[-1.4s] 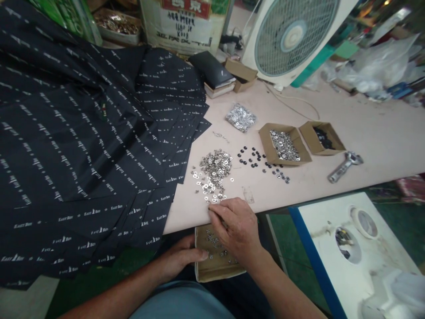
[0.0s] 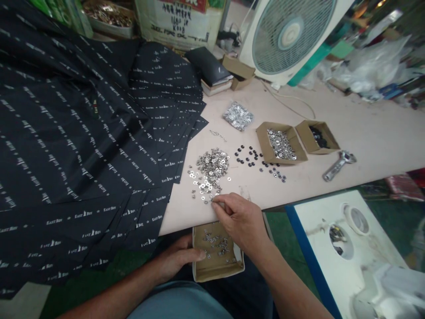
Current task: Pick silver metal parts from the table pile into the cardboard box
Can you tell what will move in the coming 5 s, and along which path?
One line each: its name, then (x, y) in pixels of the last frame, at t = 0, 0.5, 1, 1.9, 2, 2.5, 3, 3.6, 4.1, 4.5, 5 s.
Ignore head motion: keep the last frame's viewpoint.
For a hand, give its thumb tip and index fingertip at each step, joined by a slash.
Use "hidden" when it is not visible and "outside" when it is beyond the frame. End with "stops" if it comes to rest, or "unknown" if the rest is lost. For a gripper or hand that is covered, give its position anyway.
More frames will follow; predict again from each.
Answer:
small handful of silver metal parts: (220, 205) (231, 197) (227, 197) (231, 198) (230, 198) (228, 202) (248, 195) (225, 199) (229, 194) (229, 195) (235, 199)
right hand: (218, 204)/(213, 204) (226, 198)/(228, 203) (222, 198)/(220, 199) (228, 200)/(223, 195) (229, 200)/(222, 197) (224, 203)/(222, 202) (247, 195)/(248, 196) (222, 199)/(217, 197) (227, 198)/(225, 196) (223, 195)/(223, 198) (235, 200)/(229, 198)

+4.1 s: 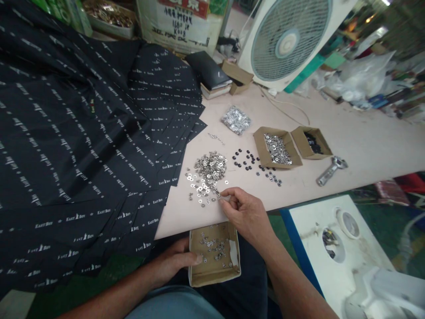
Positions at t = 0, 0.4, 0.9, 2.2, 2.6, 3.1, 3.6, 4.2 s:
small handful of silver metal parts: (226, 198) (226, 198) (232, 202) (201, 201) (223, 195) (199, 195) (224, 191) (204, 191)
right hand: (223, 201)/(222, 200) (220, 199)/(220, 201) (231, 204)/(226, 201) (194, 200)/(192, 200) (229, 192)/(226, 195) (194, 195)/(190, 197) (227, 189)/(226, 184) (199, 191)/(196, 194)

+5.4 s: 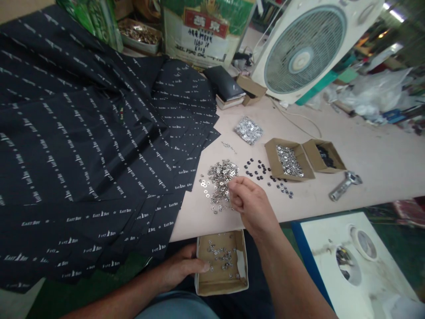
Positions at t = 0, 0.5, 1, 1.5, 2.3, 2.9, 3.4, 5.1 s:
shallow cardboard box with white edges: (221, 263) (223, 265) (223, 265) (223, 265) (223, 265) (223, 265) (223, 266) (229, 259)
small handful of silver metal parts: (234, 187) (222, 204) (221, 206) (223, 211) (219, 209) (238, 213) (217, 209) hidden
right hand: (229, 185)/(230, 189) (219, 205)/(214, 202) (218, 207)/(213, 205) (220, 211)/(216, 208) (216, 210)/(213, 215) (236, 203)/(229, 205) (214, 208)/(208, 202) (290, 161)/(286, 157)

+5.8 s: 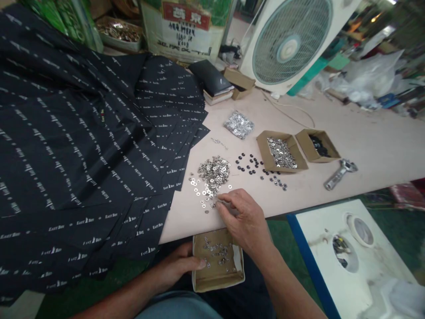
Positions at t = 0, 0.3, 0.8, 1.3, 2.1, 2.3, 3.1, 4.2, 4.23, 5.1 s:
shallow cardboard box with white edges: (218, 261) (218, 261) (219, 260) (219, 261) (223, 268) (222, 269) (220, 263) (217, 260) stops
left hand: (203, 264)/(216, 245) (204, 265)/(216, 244) (205, 267)/(218, 246) (206, 267)/(218, 247) (211, 274)/(220, 257) (210, 275)/(218, 257) (206, 270)/(216, 250) (203, 265)/(216, 245) stops
right hand: (220, 203)/(217, 200) (210, 198)/(206, 201) (214, 208)/(210, 204) (216, 208)/(212, 210) (259, 227)/(258, 223) (272, 236)/(269, 233) (225, 206)/(222, 204) (224, 212)/(221, 213) (225, 211)/(222, 211) (217, 204)/(215, 206)

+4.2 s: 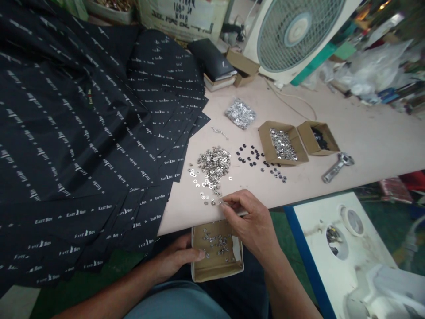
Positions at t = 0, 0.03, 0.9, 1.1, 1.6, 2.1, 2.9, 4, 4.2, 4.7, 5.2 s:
right hand: (225, 204)/(222, 205) (226, 203)/(223, 203) (218, 195)/(216, 198) (225, 197)/(221, 198) (234, 199)/(230, 200) (225, 198)/(219, 195) (259, 190)/(255, 192) (240, 198)/(239, 199) (253, 192)/(250, 198) (217, 207)/(215, 207) (220, 212)/(219, 215)

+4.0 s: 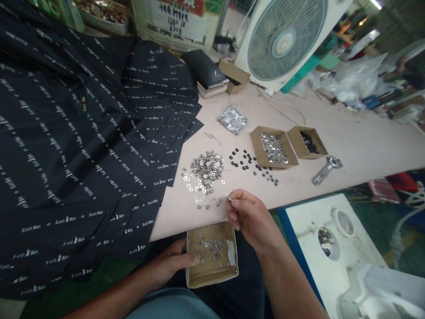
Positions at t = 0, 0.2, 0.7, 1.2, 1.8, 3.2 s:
right hand: (231, 201)/(231, 202) (243, 195)/(240, 201) (210, 211)/(208, 211) (213, 216)/(212, 219) (203, 211)/(199, 212) (219, 220)/(221, 224)

